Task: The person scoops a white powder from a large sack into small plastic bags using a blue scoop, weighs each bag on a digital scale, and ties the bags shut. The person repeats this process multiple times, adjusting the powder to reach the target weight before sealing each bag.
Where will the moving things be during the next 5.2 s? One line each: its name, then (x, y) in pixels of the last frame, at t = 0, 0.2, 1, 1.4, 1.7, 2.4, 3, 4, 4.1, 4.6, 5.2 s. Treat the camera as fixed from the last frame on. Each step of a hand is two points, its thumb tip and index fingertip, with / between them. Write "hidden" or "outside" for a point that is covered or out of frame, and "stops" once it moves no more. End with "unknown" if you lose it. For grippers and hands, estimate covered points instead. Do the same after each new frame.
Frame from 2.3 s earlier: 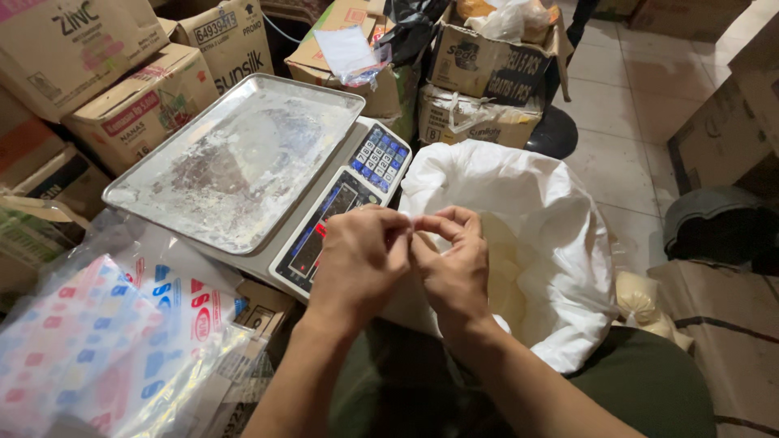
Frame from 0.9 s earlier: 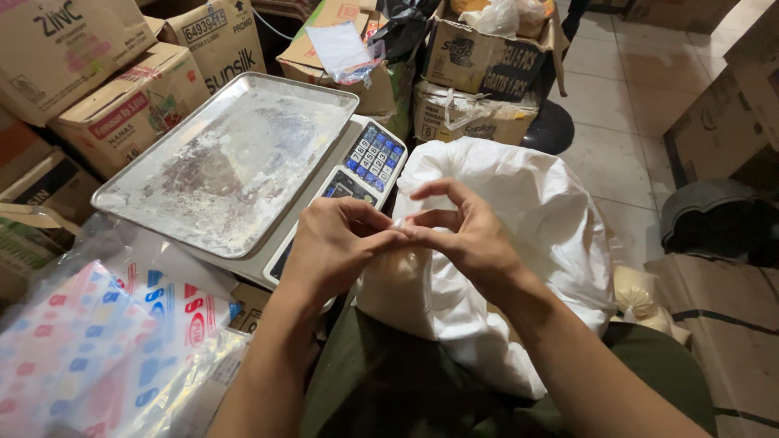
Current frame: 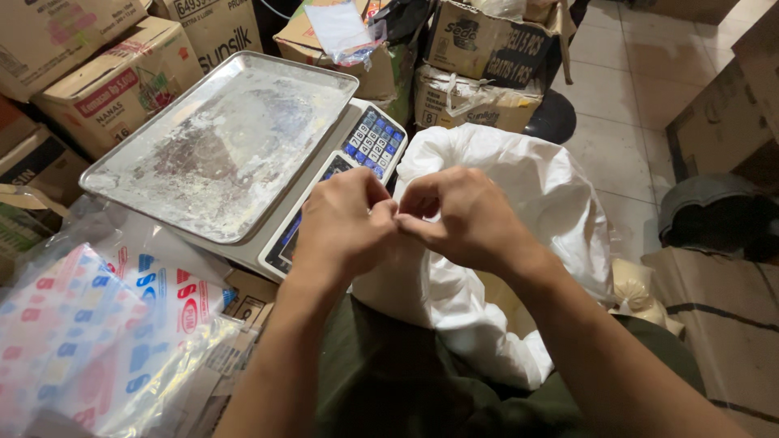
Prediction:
knotted plastic bag of powder: (389, 282) (402, 287) (396, 287) (399, 285) (398, 283) (406, 288) (397, 271) (571, 257) (610, 259) (680, 279) (613, 288)
left hand: (391, 202)/(382, 202) (401, 210)/(390, 204) (396, 218)/(402, 203) (394, 225)/(401, 218) (389, 229)/(398, 214) (396, 229)/(399, 213) (377, 214)/(388, 209) (607, 167)/(598, 172) (646, 177)/(630, 168) (657, 310)/(635, 281) (643, 340)/(625, 298)
right hand: (405, 221)/(407, 216) (406, 220)/(424, 218) (402, 202)/(395, 200) (408, 194)/(402, 229) (407, 193)/(406, 231) (391, 200)/(416, 235) (406, 197)/(407, 220) (562, 289)/(554, 244) (587, 285)/(582, 244) (665, 289)/(650, 278) (587, 300)/(585, 297)

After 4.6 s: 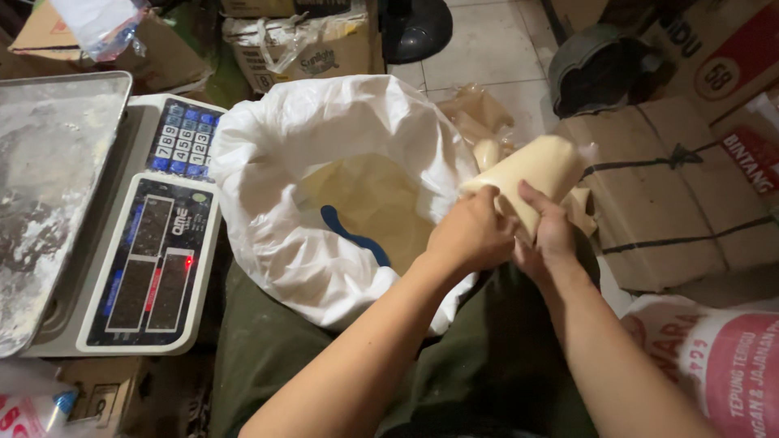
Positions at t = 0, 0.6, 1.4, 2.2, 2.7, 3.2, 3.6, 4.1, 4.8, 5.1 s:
knotted plastic bag of powder: (531, 176) (502, 190) (510, 178) stops
left hand: (513, 221)/(492, 196) (515, 251)/(495, 211) (468, 239)/(453, 211) (240, 288)/(243, 252) outside outside outside outside outside outside
right hand: (524, 190)/(513, 181) (483, 212)/(483, 208) (506, 197)/(509, 187) (377, 151)/(380, 139) (93, 287)/(98, 271) outside outside outside outside outside

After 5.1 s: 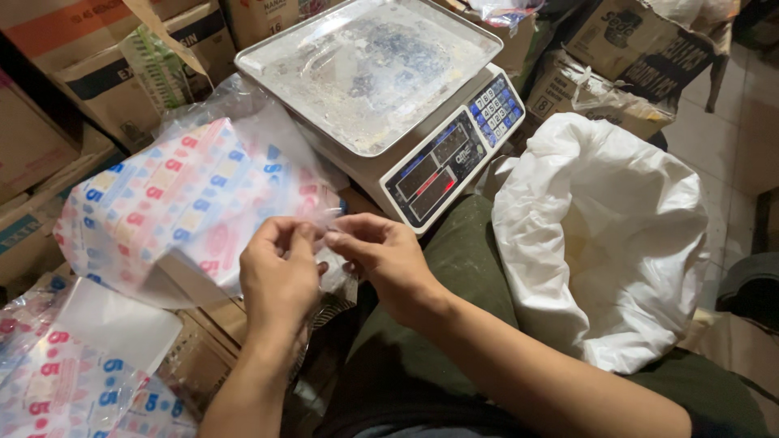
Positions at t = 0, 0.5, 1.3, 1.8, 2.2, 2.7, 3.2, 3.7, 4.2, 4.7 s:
clear plastic bag: (298, 237) (331, 230) (414, 202) (472, 183) (489, 172) (478, 175) (486, 178) (499, 147) (555, 98) (509, 127)
blue scoop: (544, 240) (544, 240) (544, 240) (544, 240) (544, 240) (544, 240) (544, 240) (538, 234) (580, 208) (561, 196)
large white sack of powder: (599, 240) (599, 240) (599, 240) (599, 240) (599, 240) (600, 246) (599, 243) (607, 229) (634, 203) (613, 215)
left hand: (307, 221)/(313, 225) (296, 213)/(314, 204) (381, 200)/(390, 186) (484, 234)/(505, 192) (508, 193)/(496, 165) (593, 233)/(508, 177) (562, 241)/(515, 180) (557, 215)/(531, 147) (580, 171)/(574, 94) (552, 183)/(539, 114)
right hand: (335, 240)/(334, 233) (383, 206)/(371, 215) (451, 211)/(423, 202) (496, 244)/(502, 194) (631, 225)/(624, 214) (558, 290)/(556, 282) (529, 252)/(542, 236) (525, 247)/(526, 246) (587, 203)/(582, 212) (560, 196)/(557, 198)

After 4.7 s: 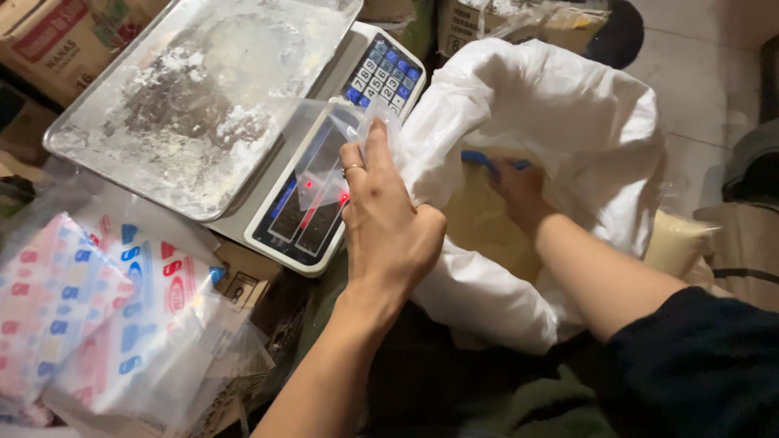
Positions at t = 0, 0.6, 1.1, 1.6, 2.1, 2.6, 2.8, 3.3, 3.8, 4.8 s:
clear plastic bag: (335, 148) (327, 154) (333, 163) (334, 171) (332, 173) (331, 174) (331, 170) (327, 174) (338, 171) (344, 177)
blue scoop: (491, 162) (464, 186) (501, 257) (492, 188) hidden hidden hidden hidden (470, 215) (470, 215)
large white sack of powder: (529, 195) (524, 193) (529, 201) (530, 206) (523, 204) (526, 203) (526, 202) (527, 205) (533, 207) (531, 214)
left hand: (413, 205)/(371, 115) (410, 208)/(363, 127) (414, 213)/(360, 133) (428, 216)/(365, 139) (425, 217)/(362, 141) (422, 220)/(363, 142) (420, 218)/(363, 145) (406, 212)/(355, 146) (410, 212)/(359, 149) (420, 218)/(369, 152)
right hand: (497, 155)/(496, 157) (464, 166)/(455, 185) (491, 226)/(492, 253) (482, 199)/(487, 197) (494, 225)/(481, 171) (510, 231)/(487, 188) (514, 217)/(482, 189) (522, 182)/(509, 146) (525, 238)/(532, 182) (475, 280)/(475, 250)

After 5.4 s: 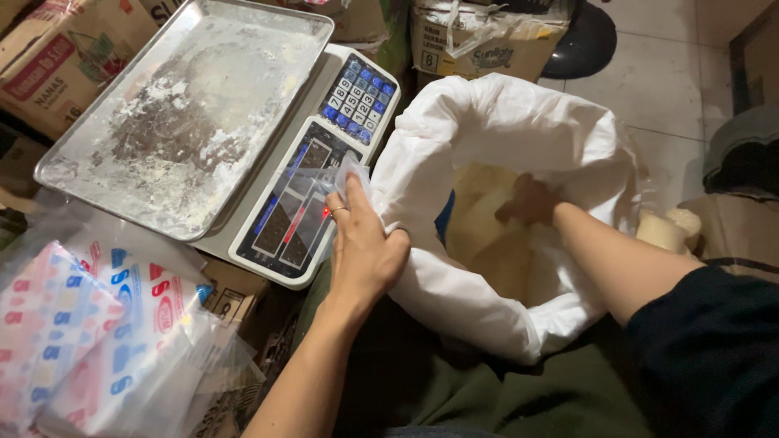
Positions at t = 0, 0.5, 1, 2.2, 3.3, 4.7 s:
clear plastic bag: (319, 192) (327, 190) (326, 193) (383, 152) (486, 203) (576, 248)
clear plastic container: hidden hidden hidden hidden (564, 203) (741, 160)
large white sack of powder: (505, 217) (510, 214) (511, 215) (512, 240) stops
left hand: (394, 229)/(343, 170) (400, 230)/(350, 170) (403, 233)/(353, 172) (343, 159)/(368, 115) (481, 221)/(479, 200) (620, 181)/(636, 184)
right hand: (502, 220)/(511, 194) (500, 228)/(523, 179) (469, 276)/(456, 240) (516, 246)/(509, 240) (620, 220)/(597, 182) (729, 130)/outside

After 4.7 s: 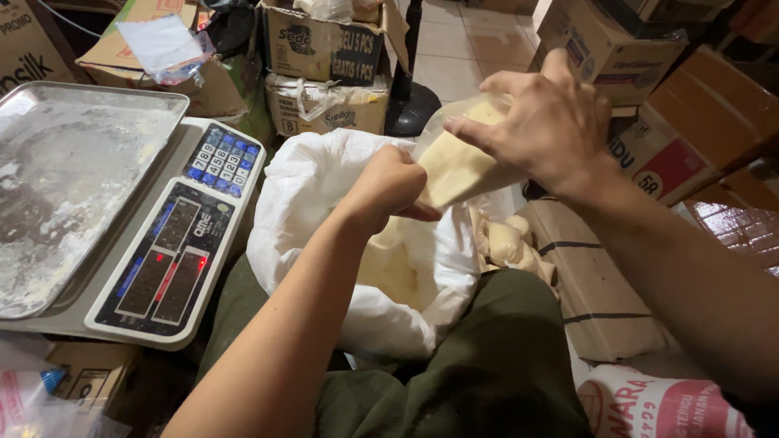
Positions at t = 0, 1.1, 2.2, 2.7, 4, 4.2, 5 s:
clear plastic bag: (408, 237) (404, 225) (393, 229) (346, 242) (307, 234) (310, 235) (316, 241)
clear plastic container: (469, 152) (484, 111) (490, 105) (403, 203) hidden hidden hidden
left hand: (415, 182)/(430, 183) (423, 147)/(439, 146) (376, 167)/(393, 128) (320, 202)/(341, 159) (261, 225)/(291, 179) stops
right hand: (450, 135)/(492, 90) (447, 87)/(499, 32) (488, 114)/(523, 40) (402, 247)/(398, 170) (406, 267)/(386, 224) (410, 284)/(385, 246) (393, 295)/(382, 276)

